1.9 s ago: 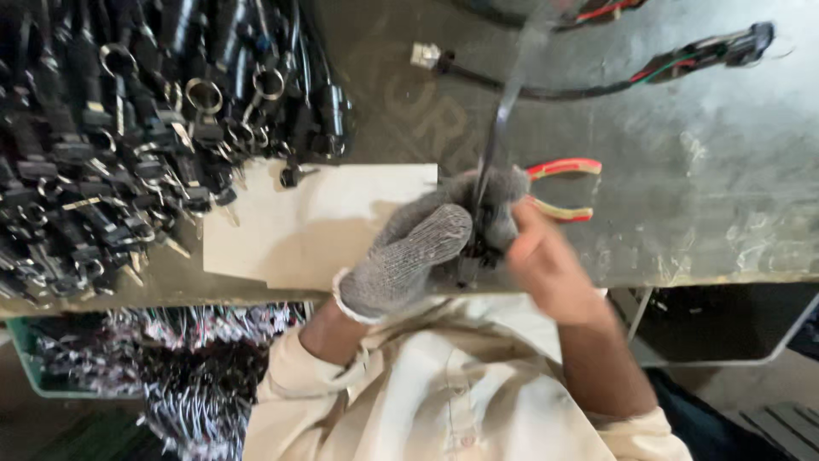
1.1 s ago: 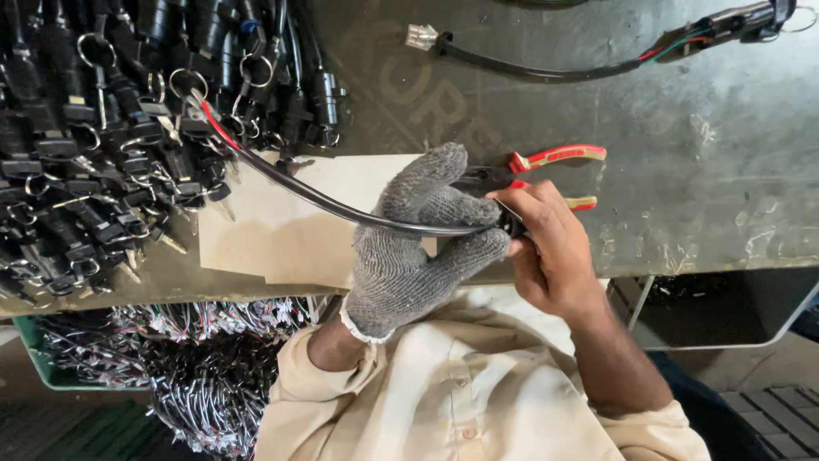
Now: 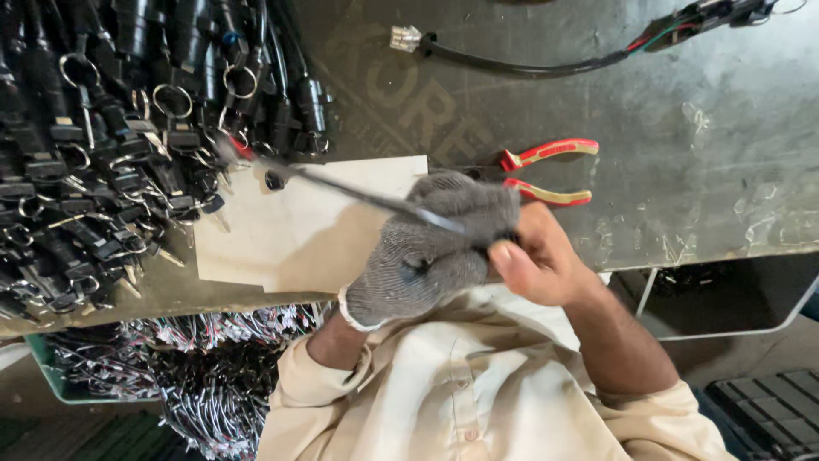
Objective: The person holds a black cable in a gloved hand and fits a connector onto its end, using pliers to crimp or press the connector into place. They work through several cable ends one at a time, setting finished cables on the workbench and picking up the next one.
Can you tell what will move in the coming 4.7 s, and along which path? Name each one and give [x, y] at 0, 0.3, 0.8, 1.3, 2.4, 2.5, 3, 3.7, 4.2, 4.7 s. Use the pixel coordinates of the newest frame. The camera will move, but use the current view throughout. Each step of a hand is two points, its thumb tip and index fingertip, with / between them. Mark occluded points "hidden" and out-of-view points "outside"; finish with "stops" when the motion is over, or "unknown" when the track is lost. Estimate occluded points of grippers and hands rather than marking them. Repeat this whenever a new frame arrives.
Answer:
red and yellow long-nose pliers: [518, 174] [518, 174] [518, 174] [562, 215] [525, 235] [527, 232] [519, 234] [506, 205] [543, 136] [543, 136]
black ignition switch cable: [390, 205] [391, 194] [381, 115] [535, 123] [554, 125] [553, 124] [568, 123] [542, 99] hidden hidden
black ignition switch cable: [595, 64] [595, 64] [595, 64] [595, 64] [595, 64] [595, 64] [595, 64] [595, 64] [597, 58] [486, 250]
left hand: [495, 279]/[512, 226] [501, 273]/[503, 253] [432, 203]/[444, 163] [470, 247]/[488, 208] [479, 255]/[461, 196] [473, 249]/[464, 194] [482, 267]/[480, 195] [463, 229]/[435, 155] [342, 143]/[266, 83] [387, 258]/[402, 200]
right hand: [497, 259]/[463, 240] [500, 270]/[464, 237] [482, 242]/[531, 156] [519, 215]/[515, 185] [504, 233]/[522, 203] [505, 229]/[524, 206] [483, 218]/[510, 205] [481, 207]/[512, 179] [531, 84]/[552, 56] [486, 256]/[484, 232]

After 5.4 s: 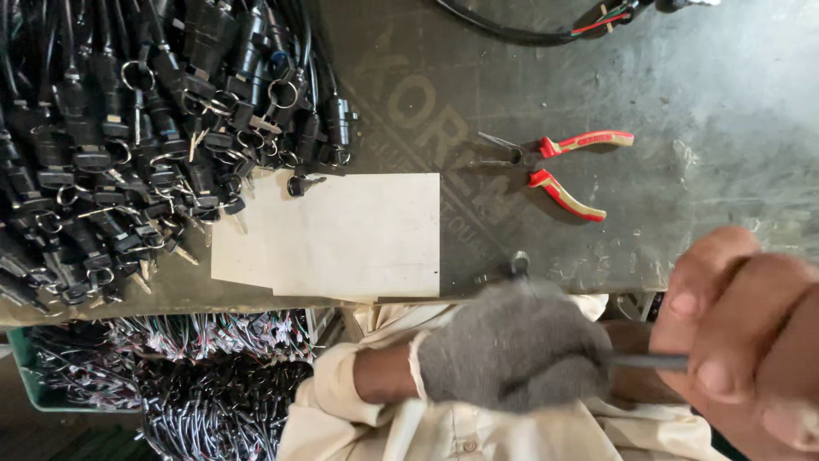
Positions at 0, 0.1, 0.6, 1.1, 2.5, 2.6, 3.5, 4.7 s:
red and yellow long-nose pliers: [545, 163] [545, 163] [545, 163] [545, 163] [545, 163] [545, 163] [545, 163] [535, 229]
black ignition switch cable: [621, 360] [584, 311] [362, 211] [363, 236] [374, 191] [374, 204] [435, 112] [572, 132]
left hand: [578, 371]/[579, 358] [551, 329]/[550, 314] [486, 227]/[474, 192] [491, 247]/[477, 221] [508, 264]/[504, 227] [505, 275]/[515, 235] [477, 227]/[487, 190] [506, 281]/[491, 187]
right hand: outside/[775, 358] outside/[769, 324] [489, 233]/[489, 197] [505, 234]/[503, 198] [507, 250]/[505, 264] [507, 255]/[500, 265] [486, 281]/[524, 200] [505, 235]/[524, 207]

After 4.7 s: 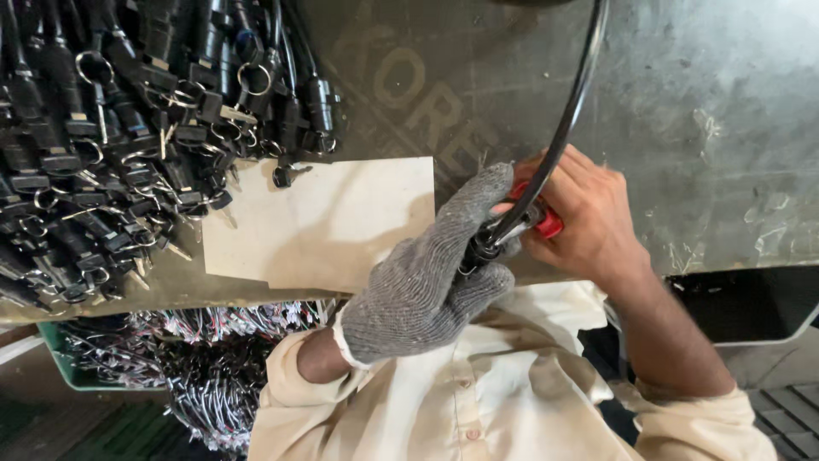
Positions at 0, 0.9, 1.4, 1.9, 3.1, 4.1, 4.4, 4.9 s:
red and yellow long-nose pliers: [535, 215] [515, 247] [501, 206] [519, 150] stops
black ignition switch cable: [572, 109] [597, 128] [457, 228] hidden hidden hidden hidden hidden
black ignition switch cable: outside outside outside hidden [620, 376] [421, 165] [446, 156] [507, 141]
left hand: [503, 272]/[484, 171] [476, 254]/[469, 189] [444, 275]/[427, 204] [348, 178]/[282, 106] [560, 387]/[565, 366] [471, 234]/[474, 200] [496, 235]/[497, 199] [523, 218]/[529, 188]
right hand: [505, 218]/[525, 189] [497, 250]/[512, 219] [489, 214]/[508, 182] unknown

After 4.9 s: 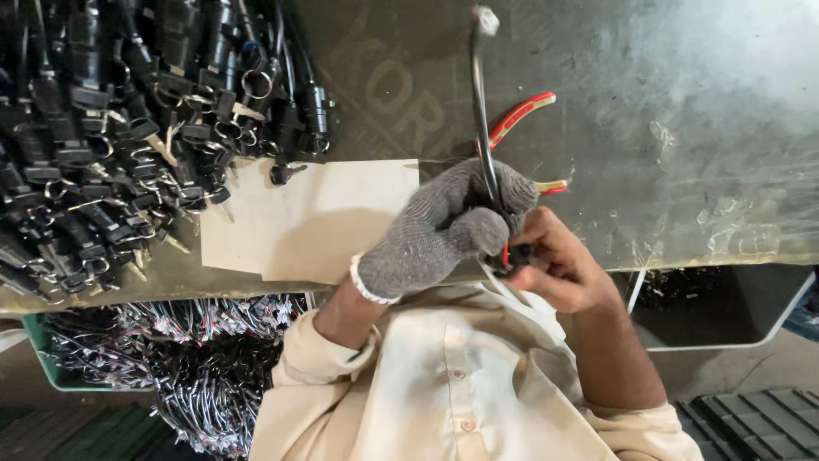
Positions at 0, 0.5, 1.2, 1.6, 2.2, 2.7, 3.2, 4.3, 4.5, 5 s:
red and yellow long-nose pliers: [504, 156] [504, 156] [504, 156] [504, 156] [504, 156] [504, 156] [504, 156] [508, 206] [500, 217] [509, 224]
black ignition switch cable: [485, 147] [364, 211] [351, 176] [371, 126] [430, 106] [385, 160] [406, 60] [550, 130] [536, 96] [555, 103]
left hand: [497, 216]/[504, 189] [502, 227]/[496, 204] [487, 209]/[474, 178] [507, 210]/[486, 172] [501, 224]/[504, 174] [491, 257]/[501, 233] [430, 182]/[446, 155] [480, 260]/[473, 163] [477, 248]/[465, 168] [477, 252]/[463, 176]
right hand: [517, 270]/[515, 235] [523, 211]/[528, 171] [518, 193]/[524, 162] [516, 205]/[521, 170] [505, 221]/[488, 214] [481, 265]/[453, 225] [463, 233]/[493, 141] [472, 209]/[503, 189] [482, 224]/[500, 189] [491, 236]/[513, 201]

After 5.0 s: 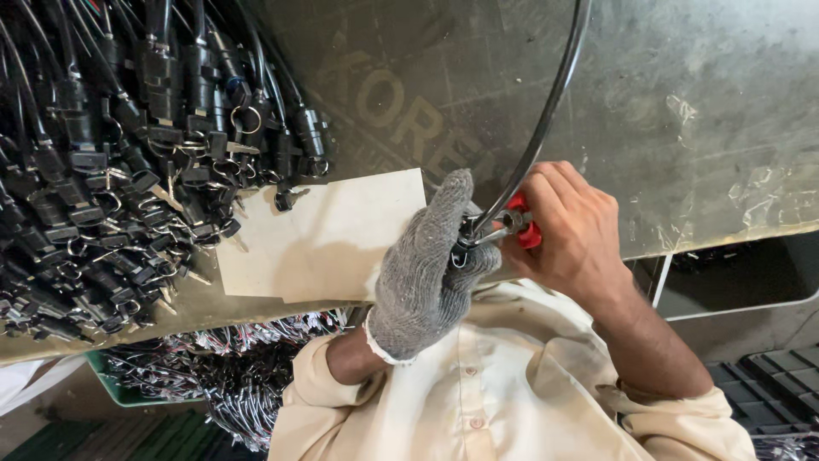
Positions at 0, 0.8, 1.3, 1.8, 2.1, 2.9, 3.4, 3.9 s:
red and yellow long-nose pliers: [520, 223] [510, 231] [525, 242] [510, 221] [508, 168] stops
black ignition switch cable: [550, 109] [550, 115] [578, 202] [556, 132] [120, 43] hidden hidden hidden
left hand: [488, 258]/[464, 185] [481, 247]/[469, 177] [495, 302]/[494, 214] [471, 249]/[445, 181] [205, 166]/[115, 123] [494, 6]/outside [490, 7]/outside [457, 4]/outside
right hand: [502, 234]/[521, 198] [485, 235]/[511, 216] [494, 240]/[498, 207] [489, 217]/[508, 186] [480, 216]/[512, 134] unknown

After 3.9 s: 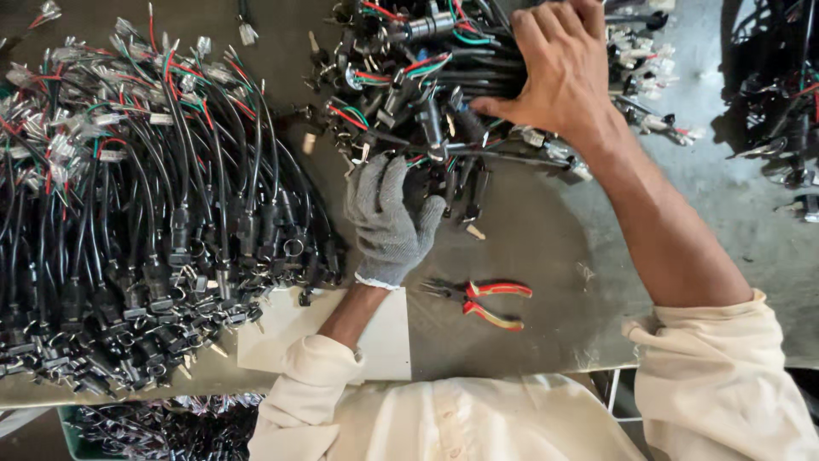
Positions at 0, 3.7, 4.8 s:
bundle of black ignition switch cables: [493, 77] [497, 163] [497, 163]
right hand: [462, 104]/[504, 6] [472, 194]/[521, 118] [463, 329]/[463, 314]

